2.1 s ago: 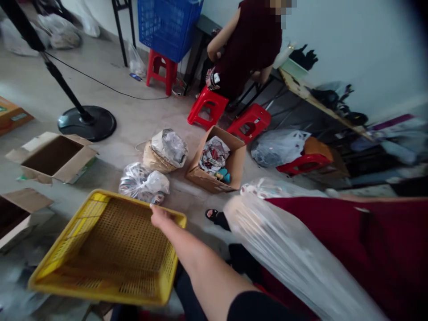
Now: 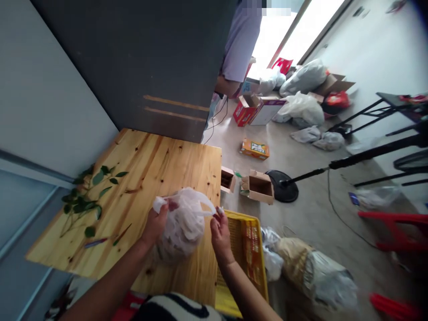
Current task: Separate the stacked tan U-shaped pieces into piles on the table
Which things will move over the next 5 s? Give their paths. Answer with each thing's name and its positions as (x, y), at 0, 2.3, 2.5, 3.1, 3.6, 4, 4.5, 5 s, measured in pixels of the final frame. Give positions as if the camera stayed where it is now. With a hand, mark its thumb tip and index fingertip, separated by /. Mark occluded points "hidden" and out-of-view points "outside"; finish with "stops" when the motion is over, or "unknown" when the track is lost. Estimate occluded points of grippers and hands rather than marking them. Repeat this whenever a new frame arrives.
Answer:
white plastic bag of U-shaped pieces: (182, 223) (171, 226) (174, 223) (174, 223) (174, 223) (174, 223) (176, 225) (151, 206)
right hand: (209, 219)/(213, 210) (134, 280)/(139, 262) (150, 280)/(154, 260) (205, 257)/(207, 246) (193, 251)/(203, 240) (195, 256)/(203, 244) (205, 236)/(218, 224) (222, 153)/(221, 165)

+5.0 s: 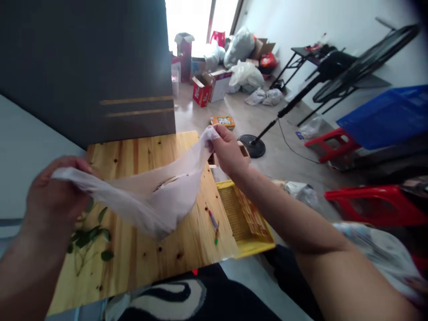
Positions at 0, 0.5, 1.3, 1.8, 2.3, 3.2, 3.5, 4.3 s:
white plastic bag of U-shaped pieces: (164, 198) (127, 187) (144, 185) (144, 185) (144, 185) (144, 185) (144, 185) (134, 183)
green leafy sprigs: (88, 236) (88, 236) (92, 222) (82, 230) (96, 244) (91, 246) (98, 240) (98, 240)
left hand: (83, 168)/(81, 170) (69, 193)/(82, 191) (85, 218)/(85, 220) (66, 232)/(69, 234) (81, 279)/(85, 280) (96, 229)/(96, 221) (94, 202)/(71, 188) (53, 205)/(49, 182)
right hand: (206, 129)/(208, 139) (178, 164)/(177, 158) (189, 200)/(195, 197) (186, 205)/(192, 201) (188, 211)/(192, 207) (187, 177)/(190, 177) (153, 176)/(153, 167) (152, 141)/(148, 139)

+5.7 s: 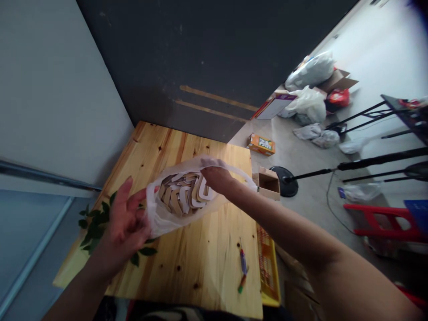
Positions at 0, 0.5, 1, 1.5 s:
white plastic bag of U-shaped pieces: (183, 194) (187, 185) (184, 191) (182, 199)
left hand: (150, 222)/(129, 180) (169, 185)/(174, 168) (178, 163)/(172, 166) (173, 167)/(169, 171)
right hand: (208, 179)/(201, 171) (201, 165)/(197, 160) (198, 152)/(198, 158) (210, 160)/(205, 169)

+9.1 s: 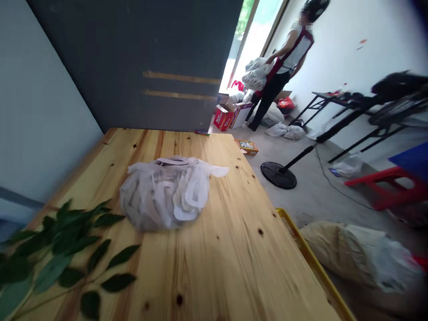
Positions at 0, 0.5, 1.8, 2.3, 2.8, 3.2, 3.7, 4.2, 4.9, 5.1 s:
white plastic bag of U-shaped pieces: (166, 193) (166, 193) (173, 194) (167, 198) (166, 178) (159, 175) (160, 176) (164, 174) stops
stack of tan and white U-shaped pieces: hidden hidden (196, 200) (196, 200) (196, 200) (196, 200) (152, 184) (156, 177) outside outside

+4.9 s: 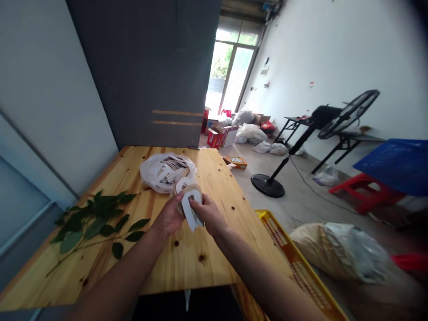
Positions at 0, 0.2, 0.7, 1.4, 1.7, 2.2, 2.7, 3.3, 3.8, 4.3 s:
stack of tan and white U-shaped pieces: (189, 202) (200, 212) (202, 220) (192, 216) (191, 215) (194, 216) (196, 217) (186, 216) (182, 214) (178, 209)
left hand: (182, 190)/(188, 189) (188, 198)/(196, 198) (191, 211)/(196, 209) (189, 216)/(193, 210) (189, 216)/(192, 211) (191, 217)/(192, 213) (190, 217)/(194, 216) (184, 215)/(187, 213) (181, 216)/(185, 213) (180, 217)/(184, 213)
right hand: (187, 199)/(191, 198) (196, 209)/(203, 202) (201, 223)/(208, 214) (193, 231)/(197, 229) (194, 228)/(197, 232) (195, 227)/(198, 233) (195, 228)/(196, 230) (201, 217)/(201, 216) (196, 216)/(195, 214) (182, 224)/(187, 220)

